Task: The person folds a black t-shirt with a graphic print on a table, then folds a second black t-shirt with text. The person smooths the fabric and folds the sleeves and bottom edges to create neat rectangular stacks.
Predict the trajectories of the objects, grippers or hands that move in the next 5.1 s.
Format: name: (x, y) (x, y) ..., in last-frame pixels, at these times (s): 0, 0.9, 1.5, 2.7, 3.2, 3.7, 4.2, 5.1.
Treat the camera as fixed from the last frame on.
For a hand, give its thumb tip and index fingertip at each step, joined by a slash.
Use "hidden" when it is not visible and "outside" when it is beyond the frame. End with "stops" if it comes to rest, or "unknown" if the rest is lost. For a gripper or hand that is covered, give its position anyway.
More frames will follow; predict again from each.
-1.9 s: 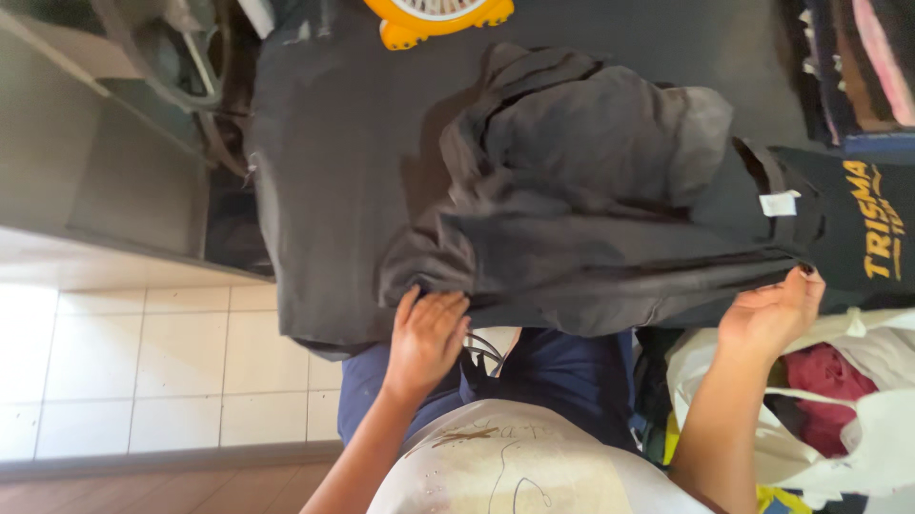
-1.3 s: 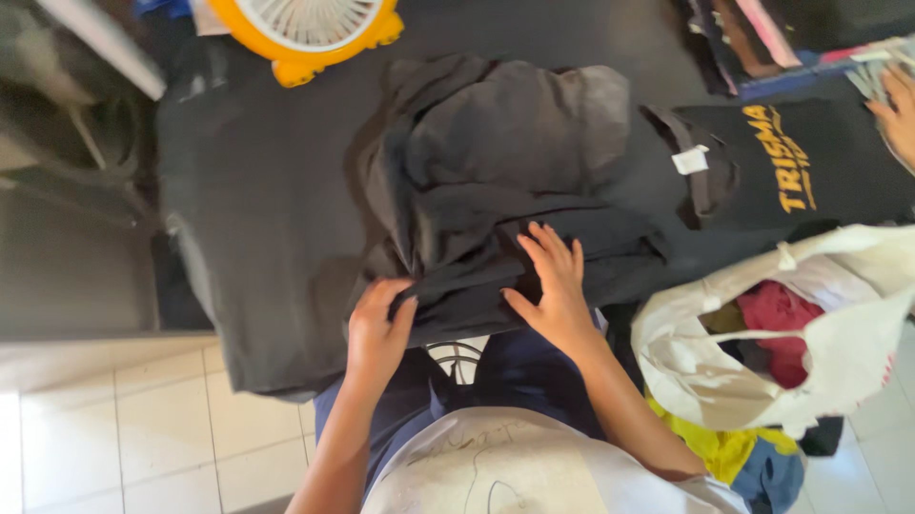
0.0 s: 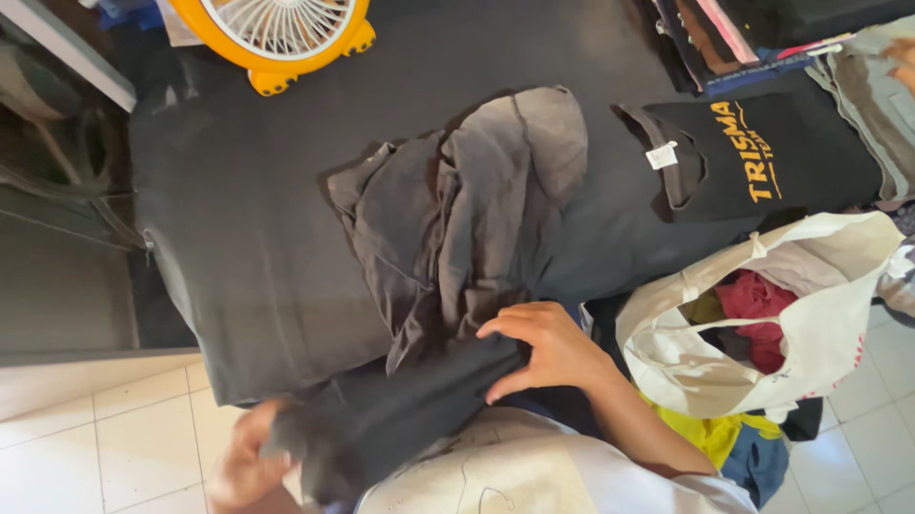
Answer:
black t-shirt with red and blue logo: (436, 286) (464, 249) (427, 255) (441, 290) (481, 295) (390, 277) (411, 271) (386, 284)
left hand: (286, 454)/(301, 418) (397, 361)/(402, 334) (283, 384)/(289, 351) (340, 380)/(336, 341) (412, 381)/(411, 332) (305, 291)/(269, 265) (400, 338)/(396, 338) (359, 306)/(345, 282)
right hand: (502, 389)/(499, 336) (557, 330)/(546, 292) (489, 329)/(462, 291) (539, 371)/(510, 345) (588, 321)/(559, 279) (434, 230)/(427, 205) (485, 244)/(483, 238) (464, 278)/(460, 259)

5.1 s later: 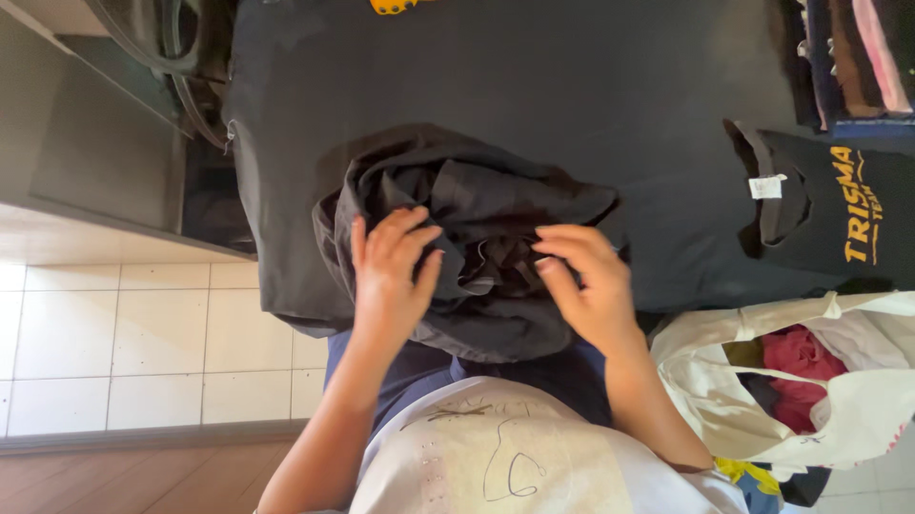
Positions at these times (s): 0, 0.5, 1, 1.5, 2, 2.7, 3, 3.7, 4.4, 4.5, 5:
black t-shirt with red and blue logo: (472, 243) (463, 242) (461, 244) (487, 253) (476, 256) (481, 259) (469, 260) (468, 272) stops
left hand: (437, 257)/(432, 230) (427, 274)/(426, 262) (449, 322)/(443, 314) (461, 314)/(462, 306) (565, 330)/(569, 309) (478, 267)/(488, 264) (486, 279)/(493, 277) (504, 322)/(496, 319) (506, 313)/(480, 302) (500, 303)/(481, 302) (497, 300)/(498, 293)
right hand: (551, 258)/(554, 239) (502, 241)/(510, 228) (489, 255)/(499, 263) (688, 269)/(700, 257) (619, 248)/(628, 240) (636, 254)/(630, 251) (606, 280)/(602, 272) (538, 312)/(539, 305) (504, 321)/(516, 305) (505, 316)/(519, 289) (530, 301)/(530, 300)

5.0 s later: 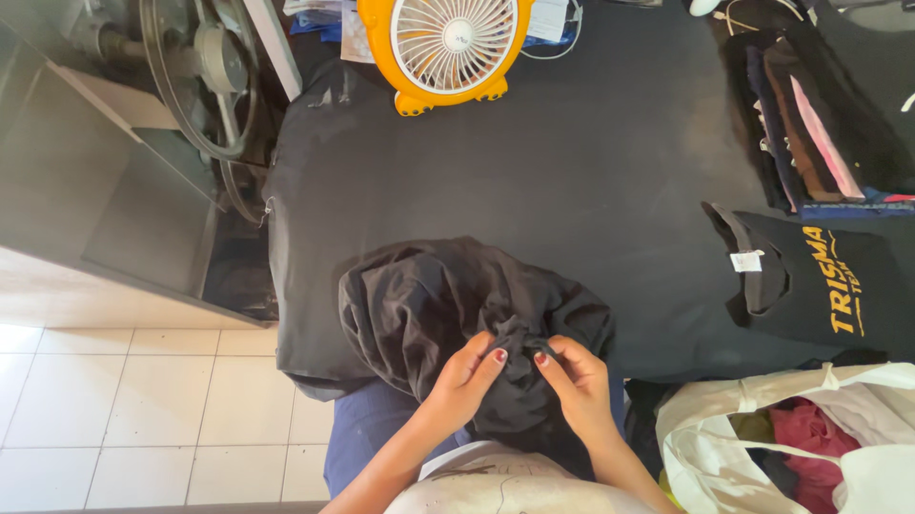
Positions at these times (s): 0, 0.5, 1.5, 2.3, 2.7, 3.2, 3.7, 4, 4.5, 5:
black t-shirt with red and blue logo: (472, 328) (480, 323) (479, 318) (510, 308) (568, 331) (603, 357) (519, 301) (519, 298) (519, 303) (521, 309)
left hand: (504, 356)/(505, 350) (504, 364)/(497, 345) (496, 363)/(496, 317) (492, 401)/(488, 331) (476, 384)/(480, 358) (394, 280)/(391, 270) (501, 329)/(499, 307) (484, 350)/(487, 336) (467, 351)/(454, 352) (469, 349)/(468, 341)
right hand: (535, 359)/(535, 358) (571, 354)/(562, 346) (616, 314)/(623, 299) (631, 349)/(636, 351) (847, 360)/(828, 322) (883, 234)/(894, 210) (562, 287)/(558, 272) (540, 345)/(535, 330) (545, 350)/(543, 345) (558, 303)/(562, 304)

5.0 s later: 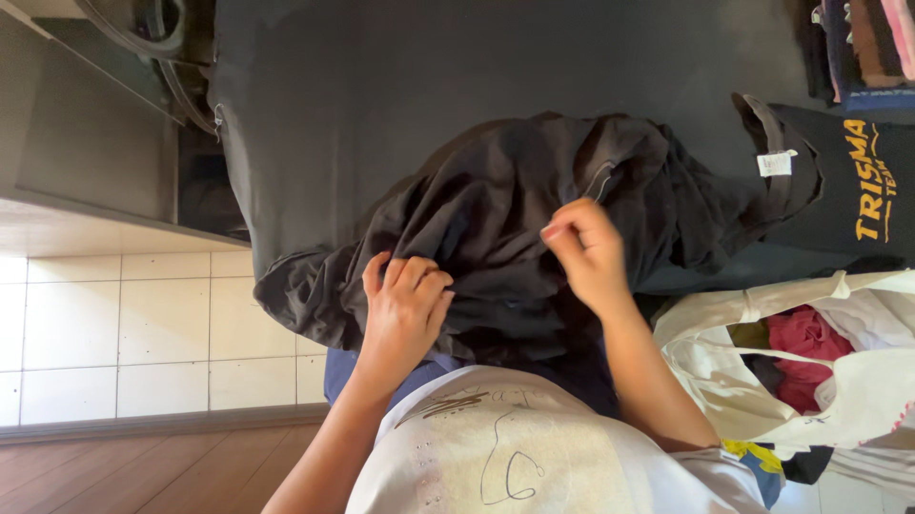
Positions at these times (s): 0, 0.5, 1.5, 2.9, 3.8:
left hand: (450, 290)/(448, 281) (495, 293)/(477, 287) (436, 229)/(467, 215) (421, 237)/(449, 235) (461, 264)/(444, 253)
right hand: (549, 229)/(554, 230) (634, 219)/(639, 213) (502, 286)/(501, 263) (563, 245)/(567, 243) (539, 277)/(536, 267)

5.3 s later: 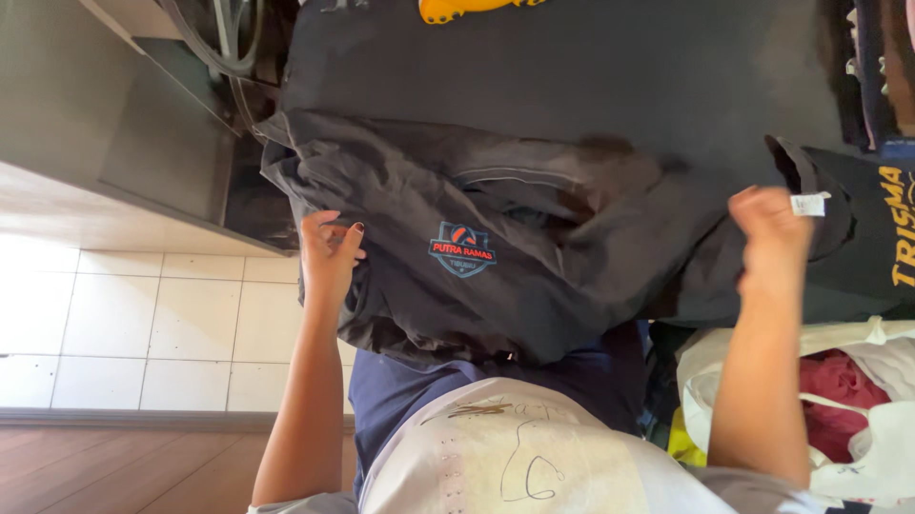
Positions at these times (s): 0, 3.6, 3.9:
black t-shirt with red and blue logo: (515, 243) (571, 78) (506, 231)
left hand: (361, 228)/(336, 213) (100, 19)/outside (298, 296)/(291, 275)

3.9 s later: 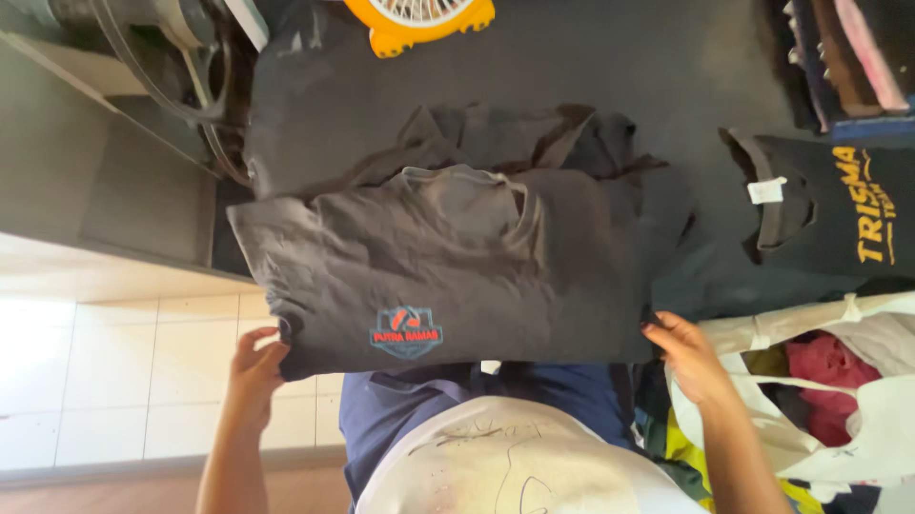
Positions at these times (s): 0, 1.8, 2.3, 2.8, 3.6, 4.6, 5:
black t-shirt with red and blue logo: (472, 250) (488, 306) (493, 184) (417, 238) (438, 262) (463, 245) (461, 236)
left hand: (279, 342)/(270, 323) (171, 387)/(140, 331) (142, 118)/(223, 139) (189, 341)/(172, 295) (349, 261)/(318, 231) (259, 302)/(251, 302) (265, 204)/(249, 198)

